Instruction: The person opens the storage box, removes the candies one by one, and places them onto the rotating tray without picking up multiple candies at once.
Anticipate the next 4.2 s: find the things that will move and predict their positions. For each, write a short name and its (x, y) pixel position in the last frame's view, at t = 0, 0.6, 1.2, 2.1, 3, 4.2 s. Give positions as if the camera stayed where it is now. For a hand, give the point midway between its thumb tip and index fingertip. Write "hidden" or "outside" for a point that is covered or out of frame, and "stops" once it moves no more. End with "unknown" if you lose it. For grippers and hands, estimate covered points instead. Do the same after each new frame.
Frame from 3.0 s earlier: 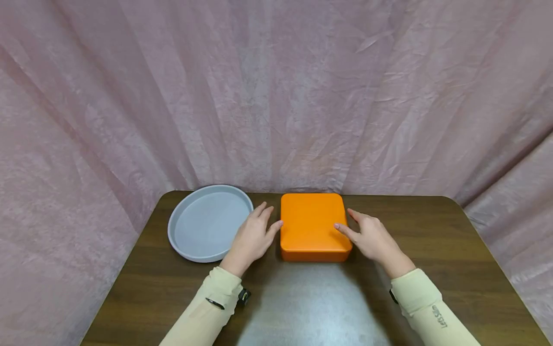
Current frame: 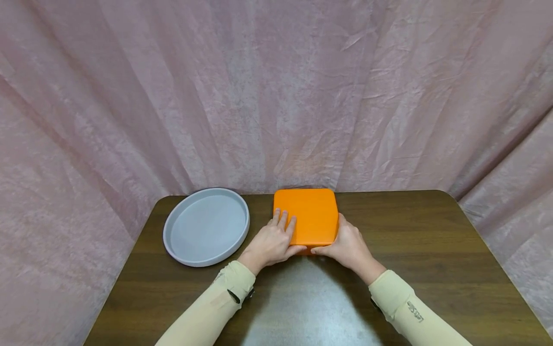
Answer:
orange square box lid: (306, 217) (305, 216) (306, 212) (306, 213) (305, 207) (352, 187)
left hand: (297, 231) (298, 232) (298, 229) (283, 223) (268, 210) (273, 225)
right hand: (318, 230) (319, 229) (320, 226) (325, 226) (334, 198) (382, 184)

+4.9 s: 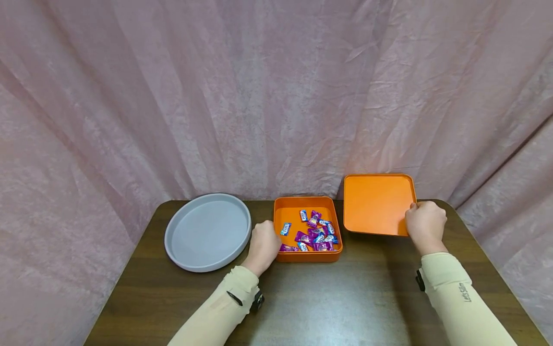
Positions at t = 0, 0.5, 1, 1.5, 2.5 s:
orange square box lid: (379, 205) (378, 220) (373, 226) stops
right hand: (409, 207) (406, 221) (401, 225) (406, 229) (383, 217)

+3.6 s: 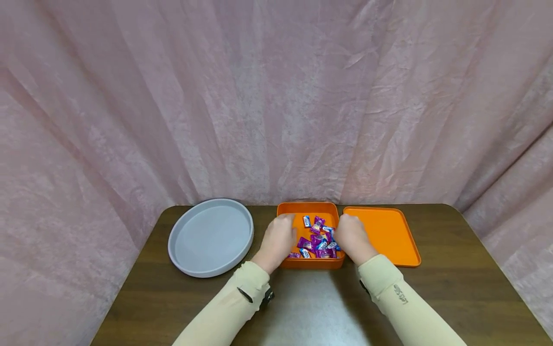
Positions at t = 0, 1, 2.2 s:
left hand: (291, 222) (294, 237) (226, 212)

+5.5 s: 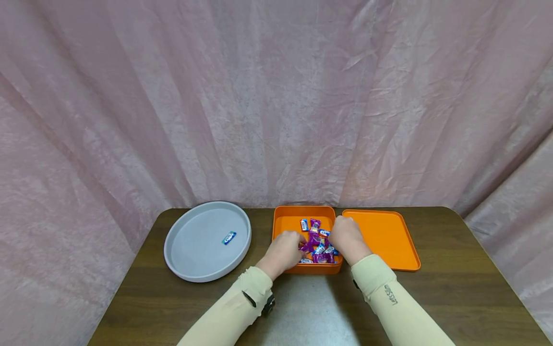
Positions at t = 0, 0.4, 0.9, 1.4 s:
purple wrapped candy: (303, 246) (302, 245) (287, 224) (234, 195)
left hand: (303, 249) (301, 248) (287, 226) (234, 196)

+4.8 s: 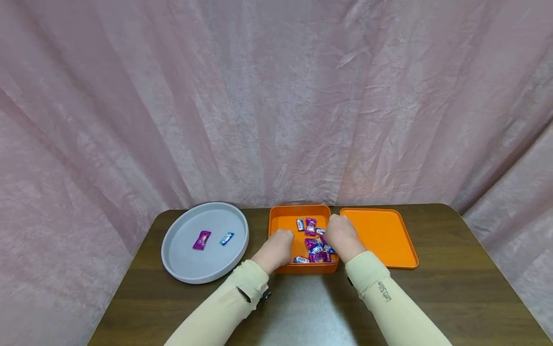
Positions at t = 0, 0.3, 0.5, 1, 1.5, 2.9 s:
purple wrapped candy: hidden hidden hidden (292, 260) (294, 246) (223, 204)
left hand: (288, 250) (286, 250) (286, 250) (287, 250) (292, 247) (225, 206)

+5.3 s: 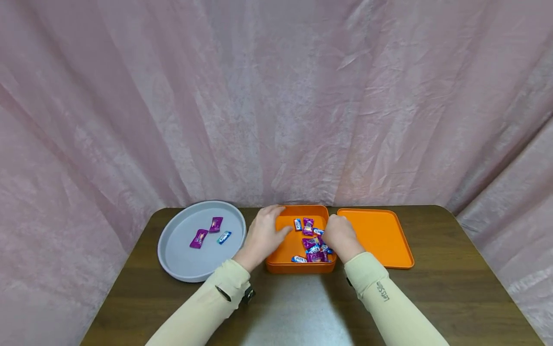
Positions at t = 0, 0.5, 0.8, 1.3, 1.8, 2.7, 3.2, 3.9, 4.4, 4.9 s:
blue and white wrapped candy: (299, 259) (300, 260) (300, 260) (301, 260) (300, 259) (301, 243) (286, 225) (242, 208) (211, 222) (207, 242)
left hand: (285, 217) (306, 244) (306, 251) (300, 257) (298, 257) (301, 245) (284, 226) (244, 208) (212, 222) (203, 240)

